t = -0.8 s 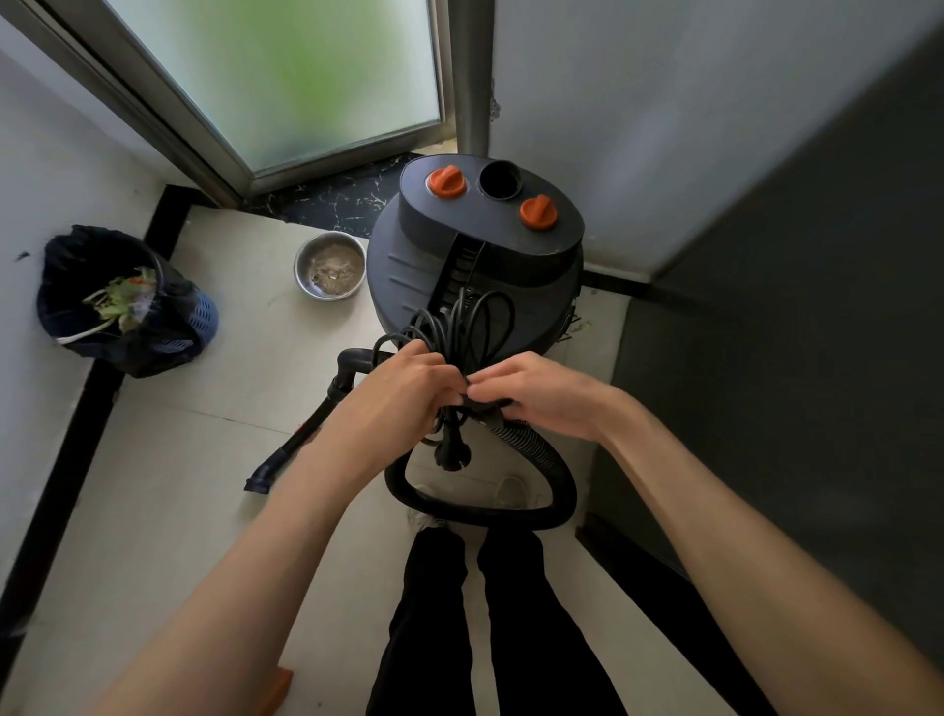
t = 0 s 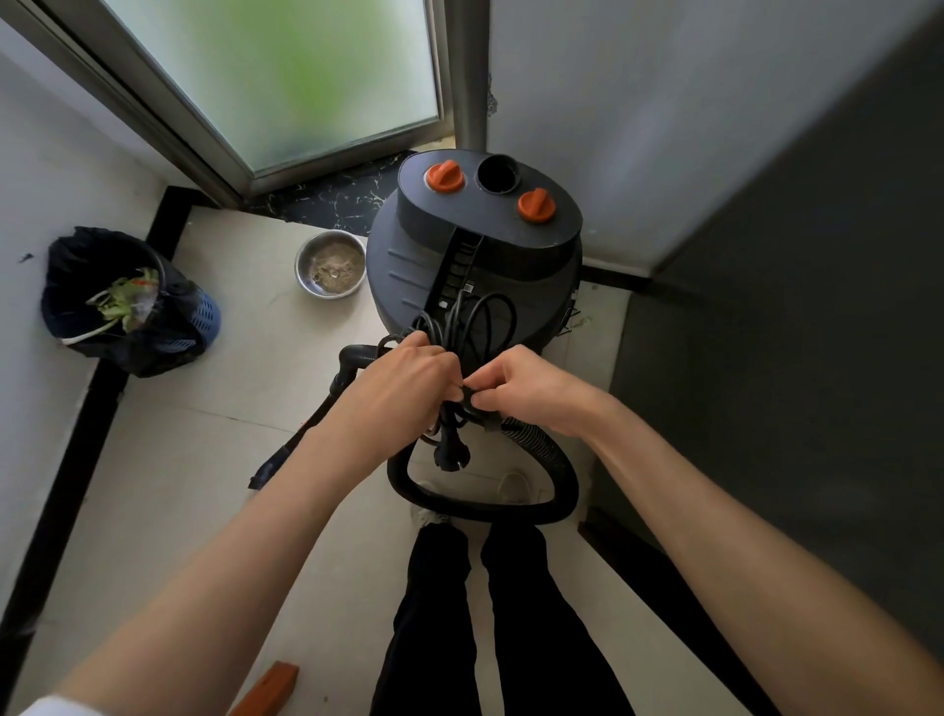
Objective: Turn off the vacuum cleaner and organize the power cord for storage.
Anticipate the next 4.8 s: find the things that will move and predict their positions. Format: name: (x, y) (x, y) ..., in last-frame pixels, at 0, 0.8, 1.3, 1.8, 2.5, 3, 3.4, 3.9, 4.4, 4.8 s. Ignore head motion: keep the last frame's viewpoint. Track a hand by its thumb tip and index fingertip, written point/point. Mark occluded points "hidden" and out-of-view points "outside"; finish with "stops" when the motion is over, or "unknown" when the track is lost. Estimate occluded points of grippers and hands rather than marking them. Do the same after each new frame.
coiled black power cord: (459, 363) (453, 326) (419, 218) (475, 244) (443, 268) (467, 276) (528, 295) (551, 280) (522, 286) (504, 275)
gray canister vacuum cleaner with orange knobs: (474, 263) (474, 263) (474, 263) (474, 263) (474, 259) (477, 259) (520, 276) (543, 263) (529, 276) (527, 275)
left hand: (465, 375)/(461, 375) (465, 349)/(454, 336) (434, 241)/(413, 223) (473, 249)/(477, 192) (427, 248)/(424, 222) (458, 246)/(452, 226) (521, 270)/(510, 249) (550, 245)/(537, 226) (524, 248)/(510, 231) (500, 238)/(473, 216)
right hand: (473, 399)/(449, 400) (469, 345)/(465, 321) (442, 231)/(438, 208) (537, 258)/(518, 248) (468, 245)/(458, 263) (485, 244)/(476, 253) (545, 266)/(531, 272) (577, 249)/(563, 257) (538, 244)/(527, 257) (540, 237)/(542, 266)

